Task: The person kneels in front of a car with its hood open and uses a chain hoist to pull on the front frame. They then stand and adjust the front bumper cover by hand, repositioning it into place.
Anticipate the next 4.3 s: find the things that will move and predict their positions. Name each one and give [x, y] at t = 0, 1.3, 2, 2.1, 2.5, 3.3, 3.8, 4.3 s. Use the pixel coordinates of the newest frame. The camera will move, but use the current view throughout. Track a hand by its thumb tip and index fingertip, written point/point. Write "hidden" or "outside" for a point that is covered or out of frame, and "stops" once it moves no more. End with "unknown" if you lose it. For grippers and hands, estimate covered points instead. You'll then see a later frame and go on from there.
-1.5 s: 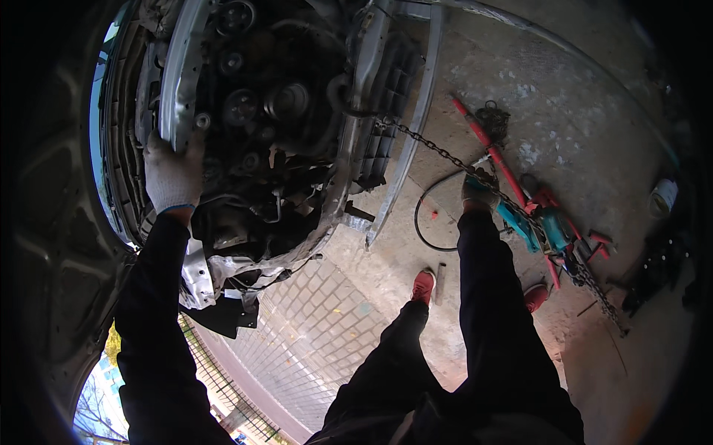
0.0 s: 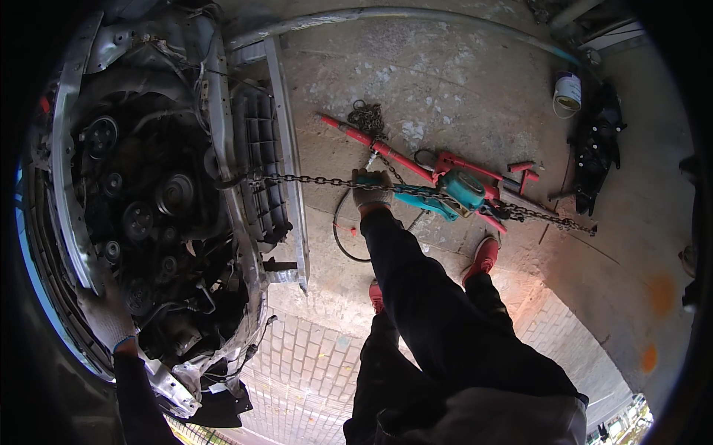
teal lever chain hoist: [448, 196] [449, 195] [452, 203] [456, 208] [448, 207] [448, 197] [456, 207] [447, 195]
silver front crossmember beam: [64, 184] [72, 220] [74, 216] [73, 215] [73, 213] [73, 208] [70, 191] [73, 213]
right hand: [386, 169]/[380, 174] [386, 167]/[379, 169] [387, 203]/[385, 215] [404, 218]/[406, 237] [413, 233]/[409, 249] [382, 187]/[379, 195] [435, 245]/[442, 267] [396, 162]/[386, 164]

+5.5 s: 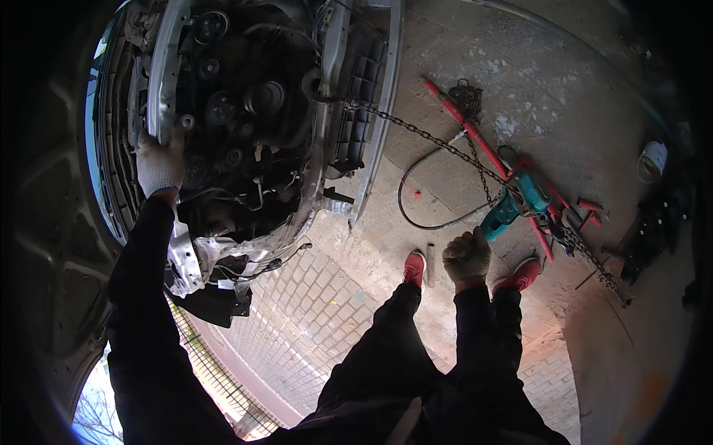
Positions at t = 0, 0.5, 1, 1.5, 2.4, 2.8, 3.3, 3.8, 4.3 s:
silver front crossmember beam: [166, 69] [164, 83] [168, 59] [166, 63] [167, 67] [171, 53] [167, 62] [168, 71] [171, 58]
right hand: [479, 223]/[475, 239] [483, 148]/[475, 141] [461, 167]/[456, 174] [488, 226]/[486, 249] [467, 153]/[461, 153] [464, 189]/[462, 205] [459, 183]/[453, 189] [469, 154]/[463, 156] [459, 179]/[454, 193]

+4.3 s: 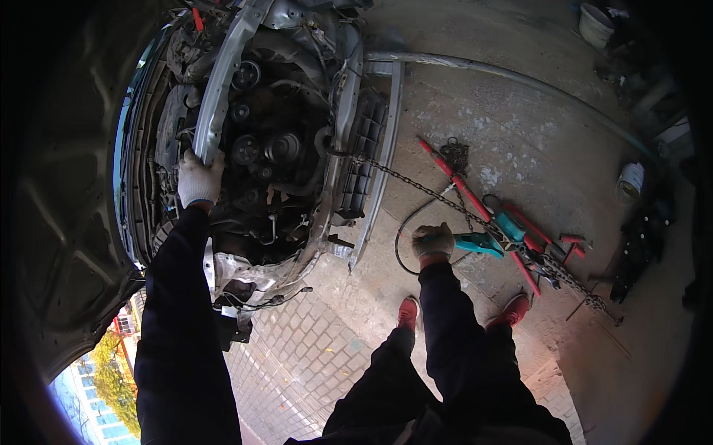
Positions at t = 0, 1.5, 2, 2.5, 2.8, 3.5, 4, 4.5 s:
silver front crossmember beam: [218, 95] [213, 105] [214, 105] [220, 105] [216, 101] [207, 149] [205, 151] [221, 158]
left hand: [221, 153]/[193, 156] [220, 153]/[191, 157] [222, 155]/[191, 157] [229, 158]/[196, 152] [232, 155]/[200, 149] [211, 213]/[213, 214] [201, 217]/[206, 224] [199, 226]/[206, 227]
right hand: [447, 224]/[442, 235] [445, 214]/[439, 219] [462, 258]/[461, 277] [464, 266]/[464, 279] [520, 307]/[514, 322] [530, 342]/[521, 357] [346, 47]/[362, 59] [222, 64]/[239, 50]

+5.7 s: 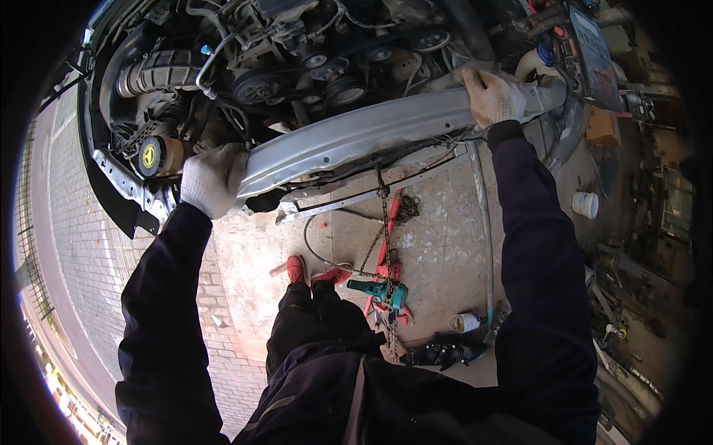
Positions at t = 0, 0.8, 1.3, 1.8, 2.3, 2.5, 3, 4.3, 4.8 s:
silver front crossmember beam: [359, 131] [357, 133] [358, 133] [355, 133] [350, 133] [351, 133] [331, 126] [315, 110] [318, 104]
left hand: [242, 155]/[241, 153] [241, 155]/[241, 153] [241, 155]/[240, 153] [241, 153]/[241, 149] [239, 153]/[239, 151] [240, 152]/[240, 149] [243, 148]/[241, 142] [265, 125]/[257, 105] [259, 114]/[275, 92]
right hand: [467, 69]/[475, 77] [467, 69]/[477, 73] [467, 69]/[478, 72] [467, 70]/[477, 69] [473, 64]/[478, 76] [476, 64]/[481, 77] [443, 139]/[458, 126] [272, 362]/[268, 362] [269, 351]/[265, 348]

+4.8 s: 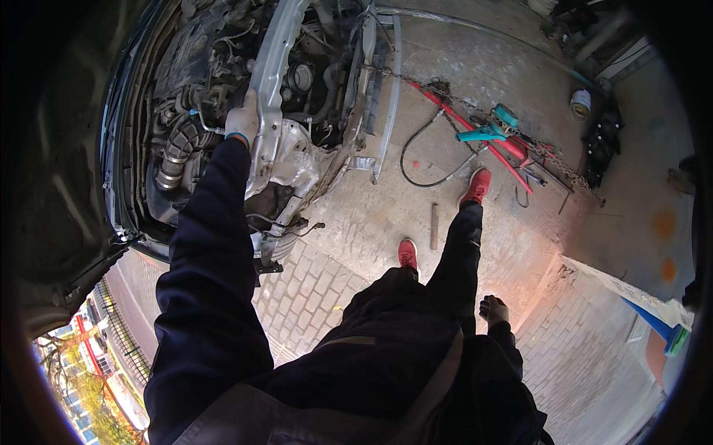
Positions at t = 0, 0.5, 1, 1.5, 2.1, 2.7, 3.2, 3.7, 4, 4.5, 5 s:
left hand: [252, 101]/[249, 91] [253, 99]/[250, 95] [251, 90]/[250, 112] [247, 92]/[246, 111] [246, 91]/[244, 112] [251, 90]/[250, 111] [251, 90]/[251, 111] [249, 92]/[250, 108] [251, 94]/[248, 105] stops
right hand: [489, 295]/[484, 298] [487, 299]/[482, 303] [482, 288]/[478, 293] [479, 291]/[475, 294] [481, 288]/[477, 292] [480, 285]/[475, 288] stops

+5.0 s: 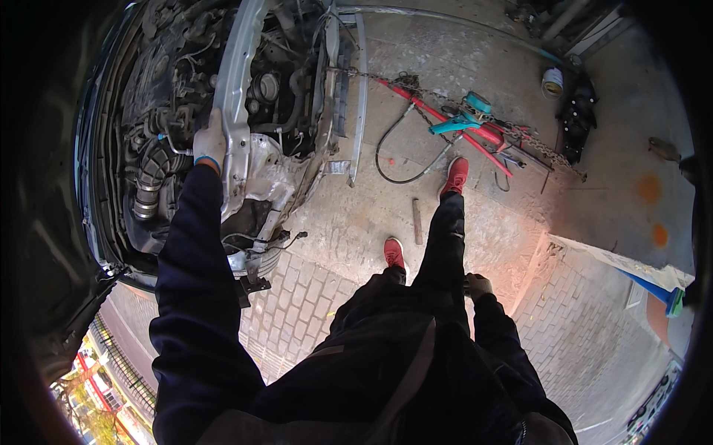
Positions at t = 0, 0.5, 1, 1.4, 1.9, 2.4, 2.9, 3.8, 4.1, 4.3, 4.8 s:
silver front crossmember beam: [234, 75] [234, 75] [235, 74] [235, 74] [239, 47] [241, 38] [251, 14] [247, 17] [255, 12] outside outside
left hand: [219, 112]/[216, 119] [216, 114]/[216, 114] [219, 108]/[220, 129] [221, 109]/[221, 130] [227, 114]/[216, 121] [234, 117]/[215, 122] [220, 131]/[204, 138] [225, 158]/[201, 167] [239, 144]/[210, 163] [252, 102]/[209, 117] [265, 52]/[218, 54]
right hand: [468, 273]/[462, 279] [468, 270]/[462, 276] [467, 267]/[462, 272] [467, 267]/[462, 272] [471, 265]/[467, 269] [480, 257]/[477, 260] [493, 214]/[489, 216] [542, 152]/[541, 158] [548, 123]/[548, 129] [546, 88]/[546, 94] [562, 82]/[562, 85]

